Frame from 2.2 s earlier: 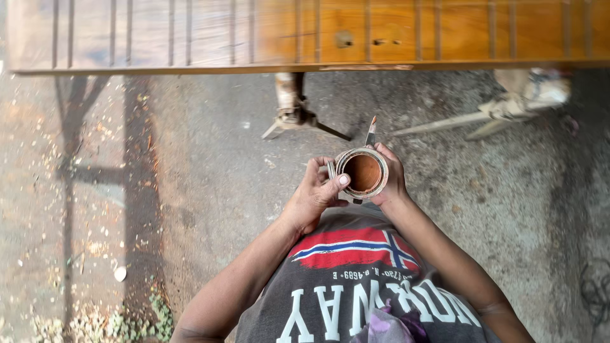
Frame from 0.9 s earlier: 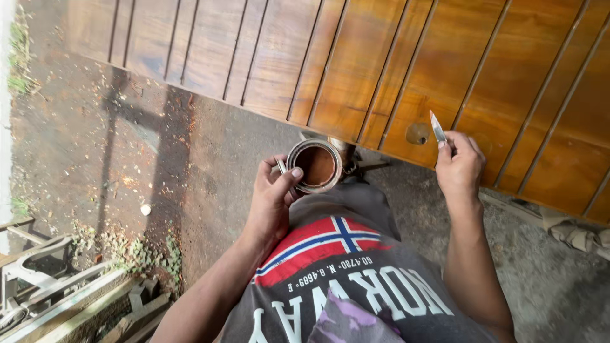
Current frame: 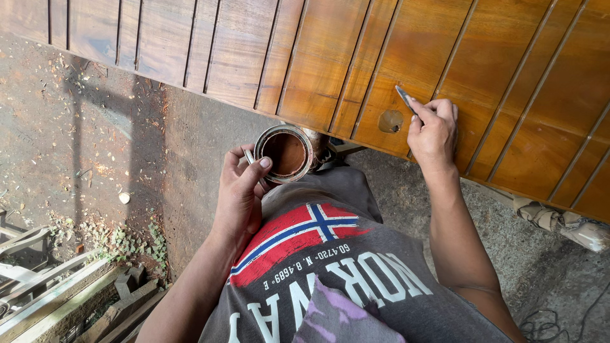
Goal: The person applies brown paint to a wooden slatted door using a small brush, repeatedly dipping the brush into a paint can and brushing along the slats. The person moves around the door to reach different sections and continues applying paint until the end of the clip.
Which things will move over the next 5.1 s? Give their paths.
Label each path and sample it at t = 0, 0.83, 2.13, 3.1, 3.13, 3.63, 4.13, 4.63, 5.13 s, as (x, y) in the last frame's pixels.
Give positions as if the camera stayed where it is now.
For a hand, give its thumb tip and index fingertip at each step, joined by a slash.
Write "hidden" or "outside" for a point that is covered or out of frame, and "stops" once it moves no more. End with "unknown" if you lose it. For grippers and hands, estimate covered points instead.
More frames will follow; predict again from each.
small open can of brown paint with lid: (283, 153) (292, 156) (293, 152) (280, 158) (276, 157) (175, 172) (125, 165) (126, 124) (124, 109)
small thin blade-like applicator brush: (408, 101) (414, 99) (401, 112) (311, 149) (305, 148) (273, 160) (267, 129) (263, 98) (259, 95)
left hand: (265, 160)/(253, 145) (273, 162)/(262, 148) (274, 159)/(262, 145) (265, 164)/(250, 152) (261, 164)/(247, 152) (155, 183)/(154, 170) (99, 173)/(104, 159) (100, 131)/(103, 122) (97, 113)/(100, 104)
right hand: (416, 118)/(411, 101) (419, 113)/(417, 98) (412, 130)/(405, 112) (324, 152)/(313, 143) (320, 150)/(308, 142) (285, 168)/(280, 159) (276, 143)/(273, 131) (274, 115)/(269, 101) (271, 111)/(264, 94)

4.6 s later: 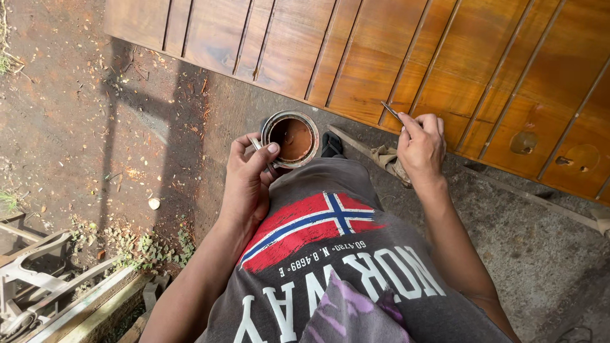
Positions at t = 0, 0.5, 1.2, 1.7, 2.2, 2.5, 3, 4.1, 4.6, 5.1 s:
small open can of brown paint with lid: (290, 139) (290, 123) (285, 123) (289, 124) (288, 126) (280, 124) (233, 115) (217, 130) (216, 131) (196, 125)
small thin blade-like applicator brush: (394, 113) (392, 110) (388, 116) (381, 110) (374, 94) (376, 90) (338, 81) (298, 69) (278, 82) (279, 84)
left hand: (272, 146)/(260, 135) (273, 128)/(259, 117) (267, 127)/(253, 116) (271, 128)/(258, 118) (269, 130)/(257, 120) (262, 128)/(249, 119) (214, 123)/(207, 119) (198, 139)/(194, 138) (196, 139)/(194, 138) (178, 135)/(178, 134)
right hand: (404, 130)/(401, 117) (404, 127)/(399, 110) (399, 131)/(395, 118) (393, 126)/(389, 113) (386, 110)/(381, 97) (389, 107)/(384, 93) (351, 94)/(344, 82) (315, 80)/(305, 69) (293, 94)/(282, 82) (294, 96)/(283, 82)

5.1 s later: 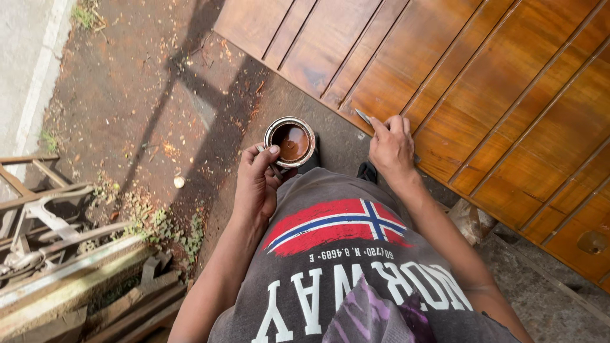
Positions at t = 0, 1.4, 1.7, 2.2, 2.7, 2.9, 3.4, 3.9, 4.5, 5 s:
small open can of brown paint with lid: (290, 142) (234, 57) (214, 49) (217, 50) (231, 67) (233, 67) (232, 66) (236, 70) (238, 74) (242, 74)
small thin blade-like applicator brush: (366, 119) (308, 67) outside (318, 65) (322, 101) (323, 98) (319, 94) (323, 94) (314, 96) (299, 96)
left hand: (274, 148)/(268, 144) (219, 51)/(222, 46) (198, 44)/(203, 40) (201, 46)/(204, 42) (216, 60)/(219, 54) (217, 60)/(220, 54) (217, 59)/(220, 52) (222, 64)/(223, 56) (223, 67)/(225, 58) (229, 69)/(232, 60)
right hand: (377, 133)/(372, 118) (309, 84)/(312, 71) (303, 9)/outside (319, 78)/(321, 67) (319, 115)/(325, 103) (320, 116)/(326, 102) (318, 115)/(321, 98) (323, 114)/(326, 96) (316, 116)/(318, 99) (299, 113)/(302, 100)

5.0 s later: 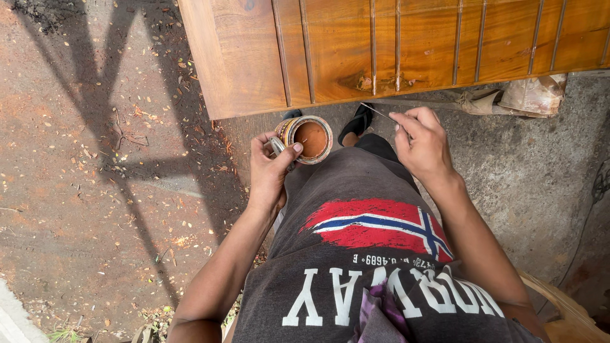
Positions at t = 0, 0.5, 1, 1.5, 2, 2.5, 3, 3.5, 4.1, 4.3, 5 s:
small open can of brown paint with lid: (307, 139) (340, 135) (338, 135) (320, 140) stops
small thin blade-like applicator brush: (381, 113) (365, 138) (386, 125) (364, 93) (360, 95) (361, 95) (368, 94) (373, 95) (364, 99) (361, 103) (372, 84)
left hand: (298, 147)/(276, 134) (334, 141)/(309, 122) (330, 141)/(306, 124) (311, 146)/(288, 134) stops
right hand: (397, 128)/(391, 115) (385, 157)/(375, 134) (416, 139)/(407, 128) (384, 110)/(375, 94) (380, 112)/(369, 96) (380, 114)/(371, 98) (386, 114)/(378, 98) (389, 114)/(382, 98) (381, 116)/(373, 101) (377, 119)/(368, 106) (386, 106)/(381, 90)

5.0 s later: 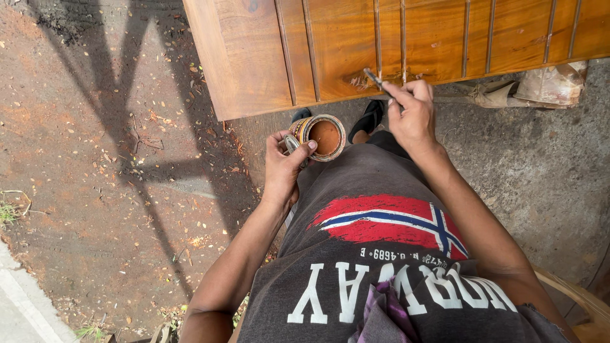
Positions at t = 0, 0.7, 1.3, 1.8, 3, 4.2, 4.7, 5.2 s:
small thin blade-like applicator brush: (377, 81) (359, 71) (417, 79) (402, 86) (410, 85) (417, 83) (416, 83) (405, 102)
right hand: (393, 103)/(387, 87) (377, 89)/(367, 73) (427, 96)/(425, 80) (416, 112)/(411, 91) (422, 106)/(418, 86) (429, 101)/(424, 82) (432, 103)/(424, 86) (422, 118)/(418, 102)

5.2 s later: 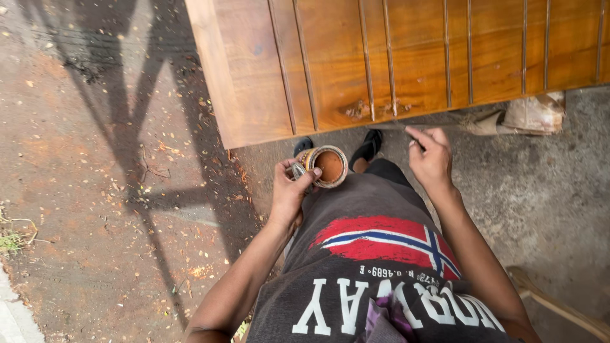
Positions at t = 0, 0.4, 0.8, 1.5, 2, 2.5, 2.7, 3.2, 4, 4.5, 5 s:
small open can of brown paint with lid: (326, 167) (322, 158) (321, 160) (310, 156) (291, 154) (303, 137) (342, 137) (405, 197) (466, 187) (457, 91) outside
small thin blade-like applicator brush: (396, 128) (390, 123) (375, 128) (364, 123) (369, 90) (411, 88) (453, 74) (487, 135) (560, 187) outside outside
left hand: (317, 170)/(298, 159) (313, 163)/(294, 155) (312, 164)/(294, 155) (301, 162)/(282, 153) (280, 164)/(261, 160) (301, 150)/(283, 152) (341, 153)/(316, 150) (404, 213)/(379, 207) (466, 203)/(425, 194) (461, 97)/(414, 104) outside
right hand: (413, 142)/(408, 128) (402, 137)/(397, 124) (388, 140)/(383, 128) (380, 137)/(372, 123) (383, 98)/(376, 84) (426, 93)/(417, 82) (464, 79)/(458, 66) (502, 145)/(496, 131) (591, 185)/(583, 173) outside outside

